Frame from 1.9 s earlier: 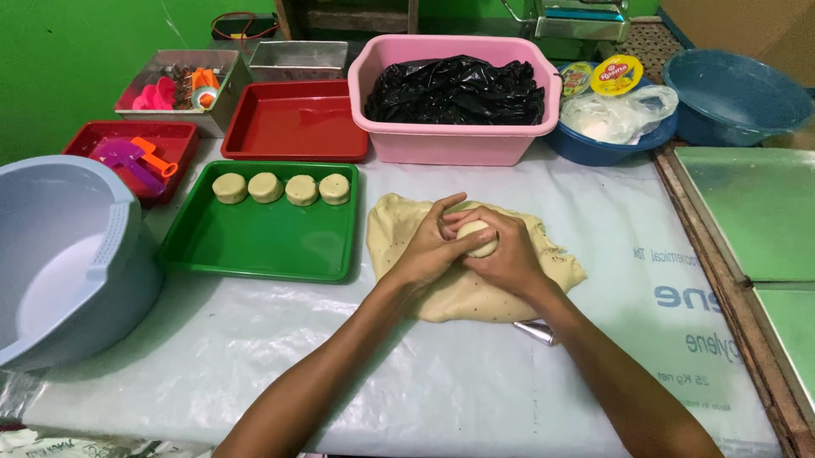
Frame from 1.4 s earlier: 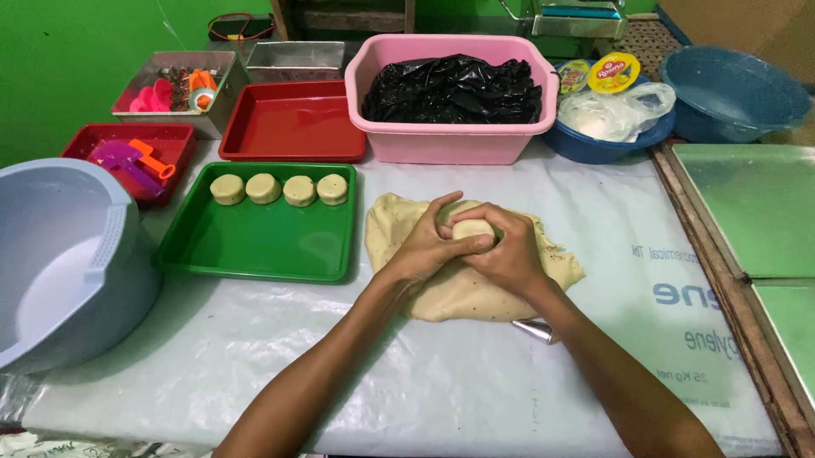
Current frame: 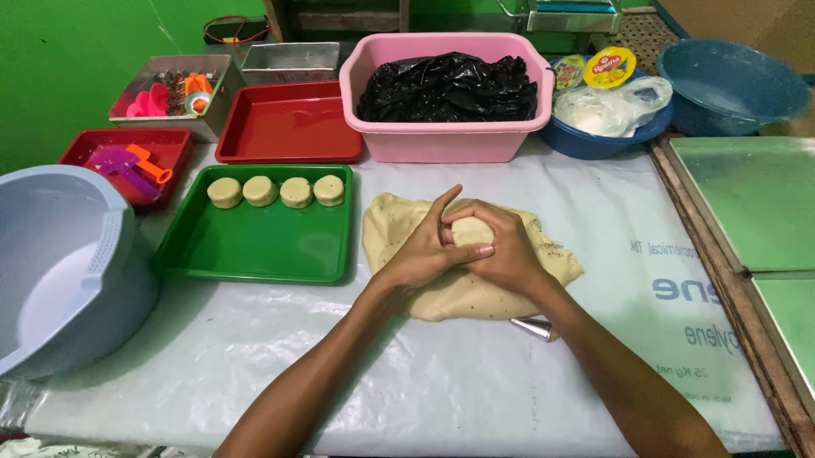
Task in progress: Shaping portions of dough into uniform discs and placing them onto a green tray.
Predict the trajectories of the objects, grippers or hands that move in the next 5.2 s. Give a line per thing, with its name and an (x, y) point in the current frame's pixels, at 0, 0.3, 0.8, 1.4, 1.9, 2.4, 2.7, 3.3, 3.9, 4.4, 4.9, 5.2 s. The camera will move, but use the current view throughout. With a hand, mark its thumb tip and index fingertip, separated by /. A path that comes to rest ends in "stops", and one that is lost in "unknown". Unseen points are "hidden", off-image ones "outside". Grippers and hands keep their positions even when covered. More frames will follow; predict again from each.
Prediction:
round dough disc: (472, 233) (471, 232) (476, 230) (466, 229) (449, 228) (447, 228) (447, 229) (455, 225) (460, 228) stops
left hand: (478, 253)/(455, 187) (463, 218)/(443, 189) (482, 249)/(458, 195) (476, 228)/(454, 187) (476, 232)/(459, 197) (479, 244)/(457, 190) (478, 245)/(452, 187) (460, 209)/(433, 187) (438, 193)/(437, 186) (441, 200)/(436, 183) (447, 205)/(431, 182) (446, 208)/(432, 189)
right hand: (444, 248)/(448, 224) (442, 251)/(447, 218) (453, 252)/(462, 219) (449, 256)/(443, 209) (450, 247)/(443, 214) (452, 243)/(438, 218) (450, 255)/(440, 211) (444, 246)/(451, 206) (456, 222)/(452, 214) (459, 217)/(455, 206) (458, 245)/(451, 201) (446, 253)/(448, 210)

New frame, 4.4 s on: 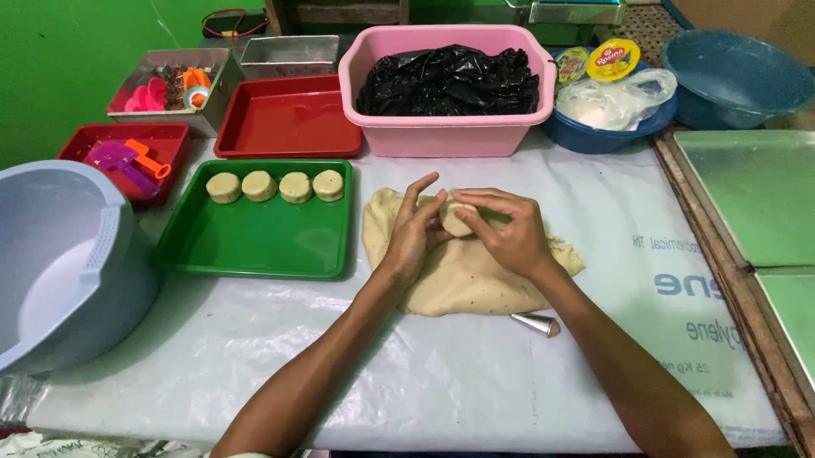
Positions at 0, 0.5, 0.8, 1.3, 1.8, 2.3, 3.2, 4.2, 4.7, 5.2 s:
round dough disc: (458, 219) (460, 217) (459, 223) (456, 214) (451, 209) (465, 229) (476, 229) (473, 224) (475, 227) (467, 231)
left hand: (440, 194)/(435, 178) (446, 200)/(430, 176) (445, 203)/(431, 184) (473, 213)/(469, 193) (461, 202)/(462, 207) (465, 213)/(469, 209) (481, 231)/(462, 191) (480, 237)/(455, 178) (485, 241)/(456, 186) (463, 211)/(448, 186)
right hand: (458, 211)/(454, 201) (457, 240)/(449, 195) (445, 248)/(447, 204) (452, 240)/(448, 191) (449, 231)/(455, 193) (441, 238)/(448, 210) (455, 243)/(446, 214) (446, 246)/(451, 198) (444, 239)/(451, 217) (437, 247)/(446, 216)

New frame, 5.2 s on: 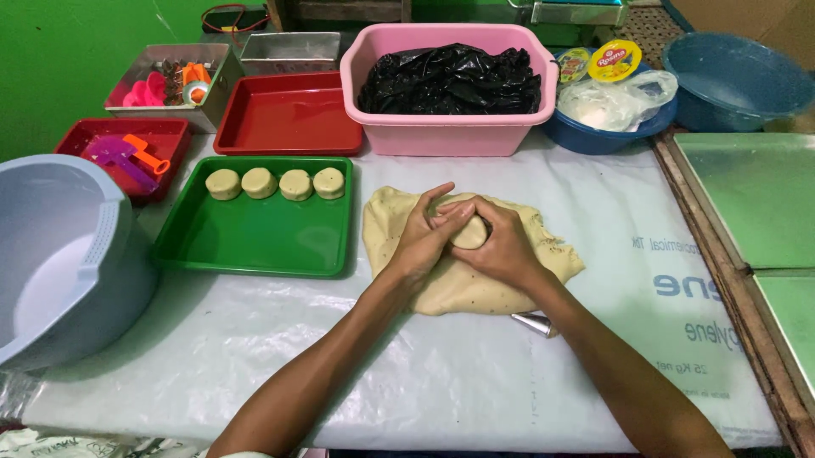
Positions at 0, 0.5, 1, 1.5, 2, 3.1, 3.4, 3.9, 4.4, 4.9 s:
left hand: (465, 210)/(449, 185) (489, 238)/(459, 186) (490, 245)/(467, 190) (481, 229)/(460, 189) (476, 236)/(456, 187) (476, 221)/(457, 185) (477, 227)/(457, 186) (481, 228)/(459, 182) (474, 221)/(457, 187) (479, 231)/(457, 186)
right hand: (438, 246)/(448, 215) (446, 239)/(454, 221) (456, 254)/(454, 218) (450, 261)/(444, 220) (450, 252)/(444, 210) (441, 247)/(440, 202) (444, 244)/(443, 213) (450, 241)/(448, 210) stops

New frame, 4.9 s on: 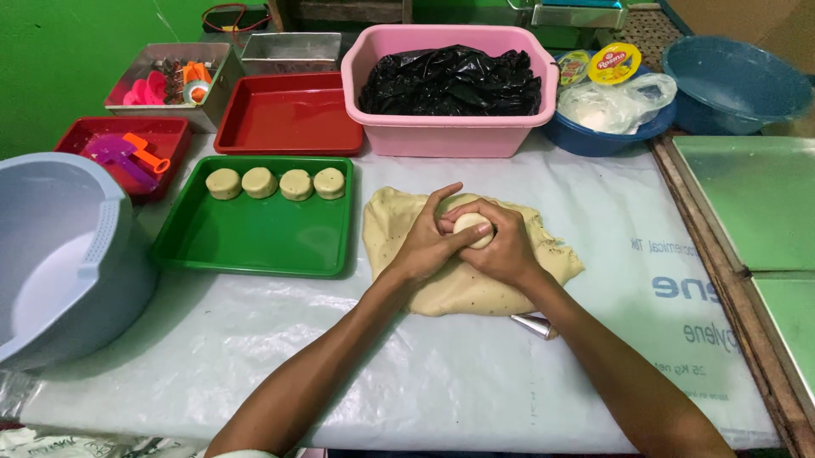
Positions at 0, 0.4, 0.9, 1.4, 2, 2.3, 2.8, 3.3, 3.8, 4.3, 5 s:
round dough disc: (474, 230) (466, 224) (476, 226) (479, 228) (501, 178) (386, 187) (246, 209) (219, 206) (210, 216) (219, 210) (219, 210)
left hand: (479, 231)/(457, 187) (472, 219)/(456, 185) (479, 228)/(453, 185) (484, 245)/(455, 180) (433, 204)/(453, 197) (422, 211)/(447, 203) (472, 214)/(482, 199) (448, 216)/(462, 199) (449, 223)/(455, 199) (464, 247)/(475, 210) (506, 231)/(513, 217)
right hand: (450, 240)/(451, 221) (442, 254)/(445, 208) (448, 246)/(455, 206) (458, 260)/(446, 212) (493, 193)/(478, 159) (362, 227)/(351, 180) (211, 232)/(221, 204) (202, 223)/(208, 199) (190, 233)/(191, 212) (289, 183)/(277, 155) (548, 193)/(547, 193)

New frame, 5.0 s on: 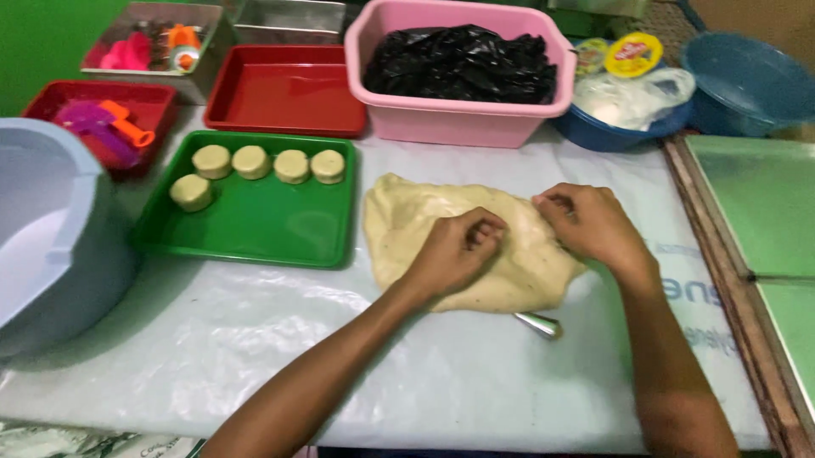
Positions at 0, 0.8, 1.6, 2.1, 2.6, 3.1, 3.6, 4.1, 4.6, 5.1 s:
small irregular lump of dough: hidden hidden (553, 249) (546, 237) (548, 233) (551, 230) (592, 215) (565, 201) (518, 211) (494, 214)
left hand: (495, 244)/(503, 230) (505, 250)/(511, 232) (574, 296)/(547, 182) (563, 276)/(543, 169) (559, 277)/(545, 197) (563, 270)/(550, 222) (547, 254)/(557, 246) (549, 258)/(550, 233) (517, 185)/(538, 198) (510, 190)/(531, 191)
right hand: (541, 208)/(541, 207) (524, 221)/(560, 244) (537, 216)/(547, 237) (536, 211)/(545, 230) (538, 206)/(549, 225) (542, 198)/(555, 224) (599, 171)/(596, 208) (608, 174)/(577, 179) (528, 212)/(519, 213) (573, 206)/(573, 207)

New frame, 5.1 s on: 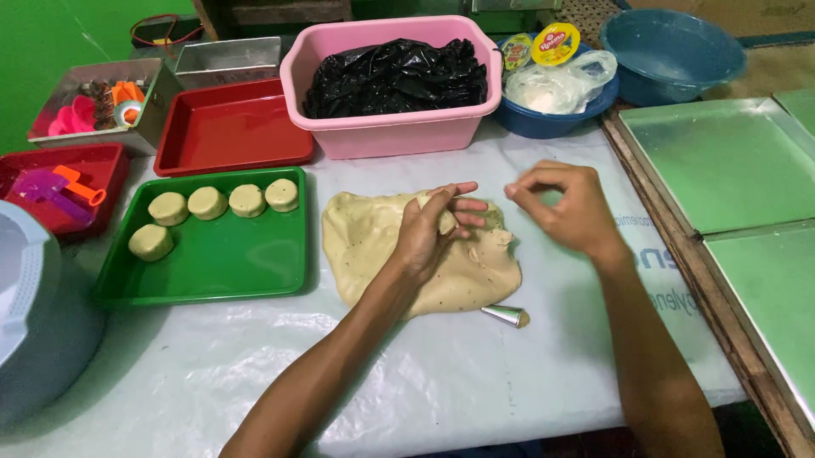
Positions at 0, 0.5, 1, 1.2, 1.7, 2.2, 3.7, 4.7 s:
small irregular lump of dough: (441, 215) (446, 219) (447, 219) (448, 219) (453, 223) (454, 218) (454, 230) (460, 235)
left hand: (450, 189)/(473, 185) (461, 197)/(483, 195) (464, 198)/(484, 199) (465, 197)/(482, 200) (475, 202)/(489, 209) (481, 203)/(486, 206) (458, 190)/(465, 237) (470, 200)/(475, 234)
right hand: (511, 193)/(511, 195) (496, 242)/(523, 250) (498, 238)/(511, 249) (499, 234)/(507, 248) (514, 240)/(528, 254) (478, 222)/(464, 225) (495, 217)/(494, 208) (512, 217)/(489, 207)

